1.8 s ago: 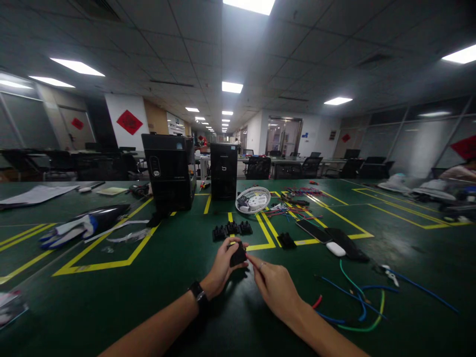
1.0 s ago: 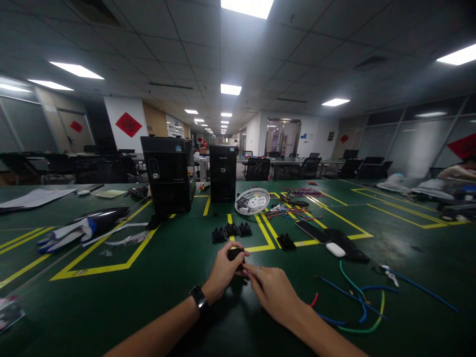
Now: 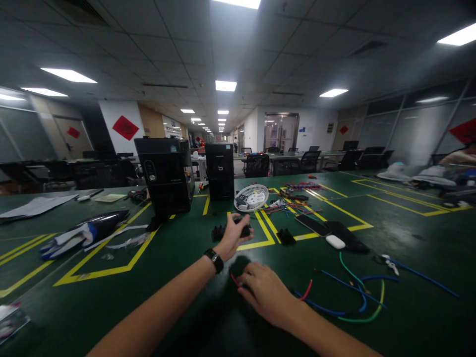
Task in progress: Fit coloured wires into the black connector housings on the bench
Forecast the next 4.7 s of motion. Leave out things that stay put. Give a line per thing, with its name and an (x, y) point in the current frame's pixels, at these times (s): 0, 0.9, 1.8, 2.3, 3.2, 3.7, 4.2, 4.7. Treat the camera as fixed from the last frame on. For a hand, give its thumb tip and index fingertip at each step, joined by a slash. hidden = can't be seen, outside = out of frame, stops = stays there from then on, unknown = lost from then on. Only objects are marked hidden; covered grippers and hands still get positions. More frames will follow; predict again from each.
black connector housing: (242, 229) hidden (259, 227) stops
black connector housing: (286, 237) (286, 237) (286, 237) (287, 238) (244, 248) stops
red wire: (305, 295) (172, 335) stops
green-yellow wire: (374, 316) (374, 316) (374, 316) (358, 263) (259, 247) (256, 250) (257, 249) (301, 277)
left hand: (246, 218)/(240, 217) (275, 214)/(272, 209) (209, 293)/(216, 266) (295, 247)/(287, 235) (258, 260)/(245, 240) (254, 253)/(245, 238) (255, 253)/(247, 239) (247, 241)/(244, 239)
right hand: (242, 289)/(239, 283) (354, 316)/(339, 301) (355, 317)/(345, 316) (363, 268)/(355, 263) (266, 249)/(263, 249) (264, 253)/(261, 255) (265, 251)/(262, 252) (258, 261)/(254, 262)

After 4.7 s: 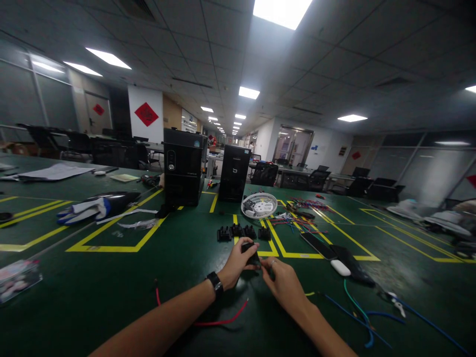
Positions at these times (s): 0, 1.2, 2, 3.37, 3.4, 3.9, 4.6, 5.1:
black connector housing: (224, 234) (224, 234) (224, 234) (232, 242) (230, 245) (231, 254) (234, 257) (235, 257)
black connector housing: (251, 253) (247, 252) (252, 235) (286, 238) stops
green-yellow wire: (308, 295) (261, 257) (243, 300) stops
blue wire with black sleeve: (370, 343) (370, 343) (370, 343) (296, 291) (292, 285) (237, 265) stops
left hand: (257, 245)/(252, 243) (243, 236)/(245, 239) (249, 215)/(253, 223) (243, 253)/(235, 236) (242, 255)/(233, 238) (244, 267)/(235, 241) (240, 268)/(238, 239) (240, 269)/(239, 243)
right hand: (265, 268)/(260, 268) (265, 256)/(262, 267) (251, 242)/(257, 215) (302, 296)/(297, 298) (297, 289)/(293, 291) (244, 267)/(235, 256) (243, 272)/(233, 256) (246, 271)/(238, 252)

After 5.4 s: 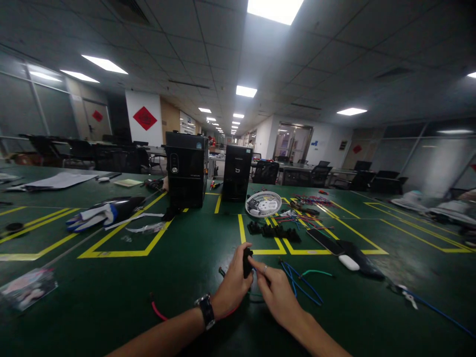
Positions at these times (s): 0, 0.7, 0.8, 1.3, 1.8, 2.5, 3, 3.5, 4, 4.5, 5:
black connector housing: (247, 262) (247, 257) (250, 249) (226, 229) (233, 235) stops
black connector housing: (254, 228) (254, 228) (254, 228) (254, 228) (254, 228) (259, 238) (264, 262) (264, 262) (264, 262) (265, 262) (264, 270)
blue wire with black sleeve: (254, 271) (257, 266) (261, 258) (230, 313) (271, 320) stops
blue wire: (303, 291) (303, 291) (303, 291) (303, 291) (284, 269) (290, 262) (281, 268) (278, 268) (277, 272) (277, 274) (274, 271)
left hand: (251, 273)/(252, 246) (245, 240)/(250, 241) (241, 228)/(245, 227) (223, 217)/(224, 215) (228, 218)/(229, 218) (267, 248)/(264, 234) (279, 275)/(270, 256) (278, 273)/(268, 255) (271, 272)/(268, 246) (270, 275)/(274, 251) (268, 276)/(271, 252)
right hand: (258, 274)/(246, 258) (259, 265)/(254, 277) (262, 258)/(257, 270) (236, 302)/(226, 290) (287, 277)/(286, 270) (293, 266)/(283, 261) (285, 271)/(273, 261) (283, 275)/(270, 263) (282, 277)/(269, 260) (279, 277)/(268, 259) (278, 272)/(269, 271)

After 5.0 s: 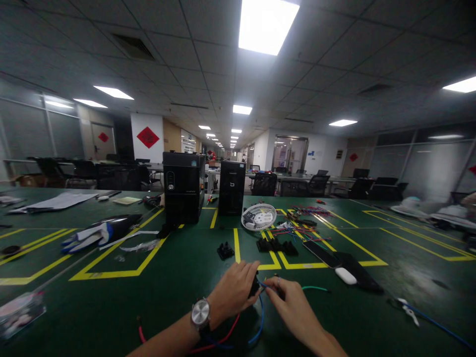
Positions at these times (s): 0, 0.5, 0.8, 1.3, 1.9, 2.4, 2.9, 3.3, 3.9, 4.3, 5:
black connector housing: (254, 286) (252, 275) (230, 243) (243, 241) (244, 244) (242, 244) stops
black connector housing: (263, 245) (263, 245) (263, 245) (263, 245) (263, 245) (263, 245) (264, 248) (266, 252) (260, 251) (252, 253) (250, 258)
blue wire: (263, 286) (258, 273) (260, 276) (238, 331) stops
green wire: (312, 288) (312, 288) (312, 288) (312, 288) hidden hidden hidden hidden (294, 286) (295, 278) (296, 276)
left hand: (259, 292)/(262, 267) (256, 281)/(258, 253) (235, 247)/(234, 233) (250, 248)/(246, 240) (249, 250)/(243, 242) (262, 244)/(258, 229) (268, 255)/(264, 245) (269, 261)/(266, 248) (269, 260)/(264, 248) (260, 257)/(254, 247) (254, 257)/(252, 252)
right hand: (267, 287)/(259, 287) (263, 276)/(253, 274) (270, 274)/(261, 272) (270, 294)/(258, 293) (292, 289)/(288, 285) (300, 295)/(294, 296) (302, 296)/(295, 294) (304, 296)/(297, 294) (303, 287)/(299, 291) (302, 279)/(298, 284) (301, 279)/(297, 281)

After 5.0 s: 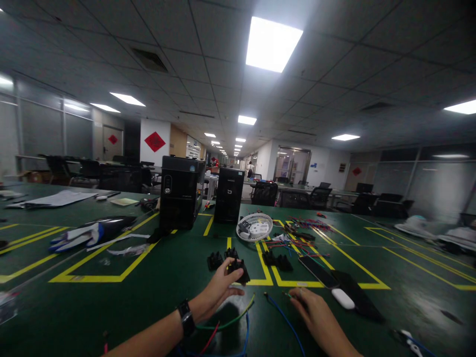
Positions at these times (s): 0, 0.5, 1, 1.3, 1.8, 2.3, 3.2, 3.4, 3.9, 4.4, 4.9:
black connector housing: (238, 271) (239, 272) (240, 277) (242, 284) (241, 285) (234, 279) (235, 278) (232, 279) (219, 239) (249, 251) (253, 258)
blue wire: (288, 321) (288, 321) (288, 321) (288, 321) (288, 321) (288, 321) (288, 321) (288, 321) (288, 321) (278, 312) (269, 303)
green wire: (289, 295) (289, 293) (259, 279) (250, 277) (246, 291) (242, 294) (243, 294) (239, 295) (230, 306) (240, 332) (240, 332)
left hand: (243, 270)/(241, 264) (245, 273)/(242, 267) (251, 293)/(245, 265) (246, 282)/(245, 271) (248, 279)/(249, 277) (242, 273)/(239, 267) (241, 273)/(239, 265) (235, 267)/(237, 262) (212, 229)/(217, 229) (246, 235)/(250, 239) (249, 245)/(250, 238)
right hand: (292, 298)/(288, 301) (293, 296)/(288, 296) (266, 287)/(262, 280) (256, 281)/(253, 275) (252, 292)/(245, 291) (251, 302)/(243, 289) (251, 303)/(244, 298) (249, 301)/(245, 316) (240, 310)/(234, 326) (261, 304)/(255, 298) (281, 305)/(275, 307)

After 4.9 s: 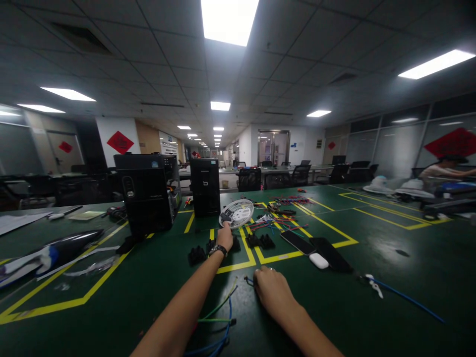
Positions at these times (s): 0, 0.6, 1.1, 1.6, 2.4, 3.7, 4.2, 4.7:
black connector housing: (252, 241) (253, 242) (221, 270) (222, 275) (224, 276) (194, 246) (245, 235) hidden
blue wire: (250, 283) (260, 261) (235, 269) (232, 278) (234, 281) (223, 293) (223, 339) (223, 339)
left hand: (231, 232)/(231, 225) (257, 252)/(255, 235) (232, 286)/(223, 262) (235, 286)/(228, 264) (228, 287)/(223, 251) (192, 231)/(188, 230) (245, 217)/(250, 230) unknown
right hand: (262, 281)/(257, 284) (268, 261)/(264, 262) (238, 274)/(236, 272) (237, 283)/(229, 276) (237, 287)/(227, 267) (225, 297)/(219, 303) (267, 279)/(257, 274) (408, 303)/(402, 291)

